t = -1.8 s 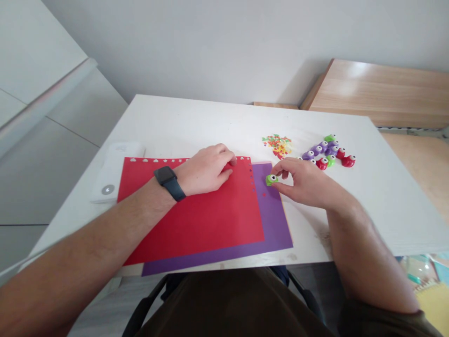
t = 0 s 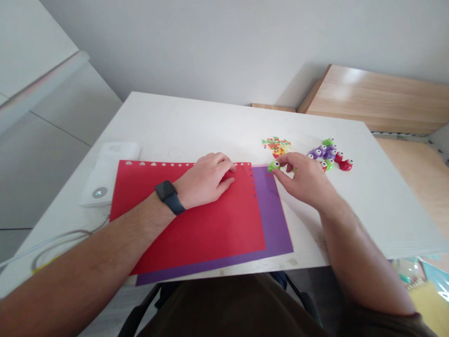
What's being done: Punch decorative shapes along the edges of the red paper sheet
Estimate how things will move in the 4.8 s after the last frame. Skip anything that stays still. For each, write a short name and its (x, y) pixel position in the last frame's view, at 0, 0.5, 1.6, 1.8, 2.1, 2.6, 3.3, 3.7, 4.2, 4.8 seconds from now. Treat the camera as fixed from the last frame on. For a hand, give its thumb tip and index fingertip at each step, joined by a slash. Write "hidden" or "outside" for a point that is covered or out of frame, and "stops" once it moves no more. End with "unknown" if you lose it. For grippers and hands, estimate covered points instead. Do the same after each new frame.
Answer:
green one-eyed craft punch: (274, 167) (275, 164) (278, 156) (278, 156) (278, 154) (274, 156) (282, 165) (280, 161) (270, 168) (263, 188)
left hand: (233, 177)/(234, 175) (233, 177)/(234, 175) (233, 177)/(235, 175) (233, 178)/(234, 175) (232, 178)/(234, 175) (233, 177)/(235, 175) (233, 178)/(235, 175) (233, 178)/(235, 175) (231, 175)/(234, 173) (225, 167)/(231, 165)
right hand: (276, 170)/(276, 166) (275, 167)/(275, 163) (278, 160)/(278, 154) (278, 160)/(277, 154) (278, 157)/(276, 151) (276, 159)/(274, 153) (283, 166)/(283, 162) (282, 163)/(282, 158) (273, 171)/(272, 166) (267, 190)/(263, 187)

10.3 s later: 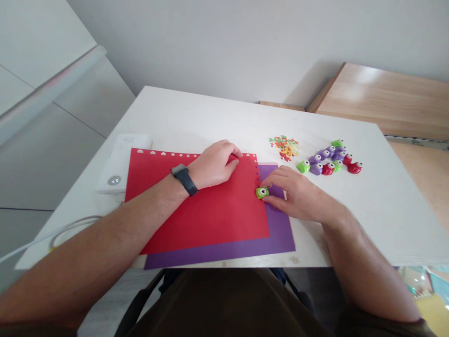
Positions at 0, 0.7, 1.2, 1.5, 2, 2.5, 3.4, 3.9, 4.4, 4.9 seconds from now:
left hand: (237, 160)/(240, 159) (237, 161)/(240, 159) (239, 164)/(242, 161) (240, 165)/(242, 161) (247, 183)/(253, 174) (249, 189)/(254, 178) (252, 186)/(256, 178) (264, 195)/(262, 191) stops
right hand: (265, 198)/(261, 193) (264, 198)/(260, 192) (265, 198)/(260, 192) (265, 198)/(259, 191) (266, 197)/(261, 192) (266, 197)/(262, 191) (264, 190)/(271, 198) stops

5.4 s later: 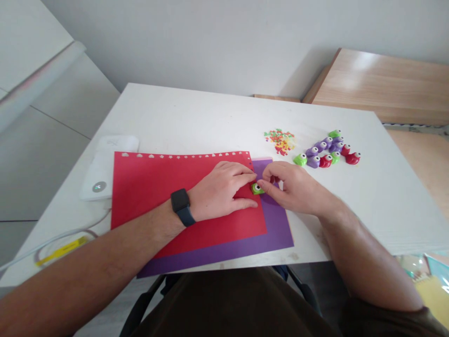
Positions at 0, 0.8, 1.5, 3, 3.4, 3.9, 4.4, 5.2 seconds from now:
left hand: (258, 205)/(258, 181) (252, 201)/(252, 169) (249, 194)/(244, 158) (244, 181)/(237, 159) (244, 181)/(238, 160) (244, 182)/(239, 161) (245, 183)/(240, 161) (258, 200)/(257, 192)
right hand: (261, 185)/(266, 188) (267, 194)/(263, 188) (268, 198)/(264, 192) (267, 199)/(263, 192) (261, 201)/(257, 193) (259, 193)/(265, 193) (259, 193)/(268, 198) (258, 192)/(267, 198)

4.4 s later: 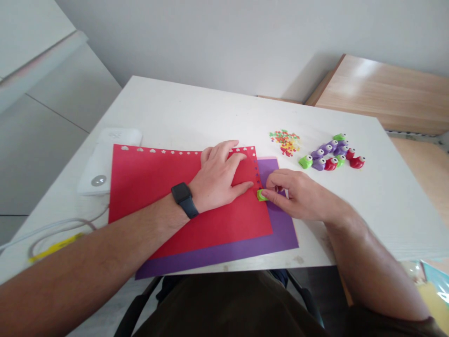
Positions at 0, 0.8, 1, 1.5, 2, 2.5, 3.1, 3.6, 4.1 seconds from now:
left hand: (250, 183)/(246, 160) (264, 200)/(262, 193) (264, 200)/(261, 191) (268, 199)/(266, 189) (269, 197)/(264, 196) (269, 197)/(258, 197) (267, 196)/(257, 196) (265, 207)/(263, 184) (259, 203)/(258, 174)
right hand: (265, 193)/(274, 198) (264, 192)/(273, 198) (264, 192)/(273, 198) (264, 192)/(275, 198) (266, 191)/(278, 200) (267, 190)/(275, 202) (266, 191)/(272, 201) (264, 191)/(280, 200) (269, 195)/(265, 189)

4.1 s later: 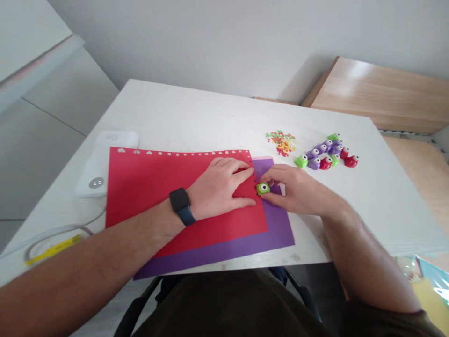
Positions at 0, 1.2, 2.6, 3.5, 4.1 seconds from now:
green one-eyed craft punch: (263, 188) (274, 164) (269, 169) (285, 149) (289, 147)
left hand: (255, 203)/(254, 173) (221, 152)/(225, 151) (216, 151)/(225, 154) stops
right hand: (265, 194)/(262, 188) (274, 165)/(274, 166) (269, 168)/(265, 175) (286, 147)/(285, 151) (290, 143)/(287, 147)

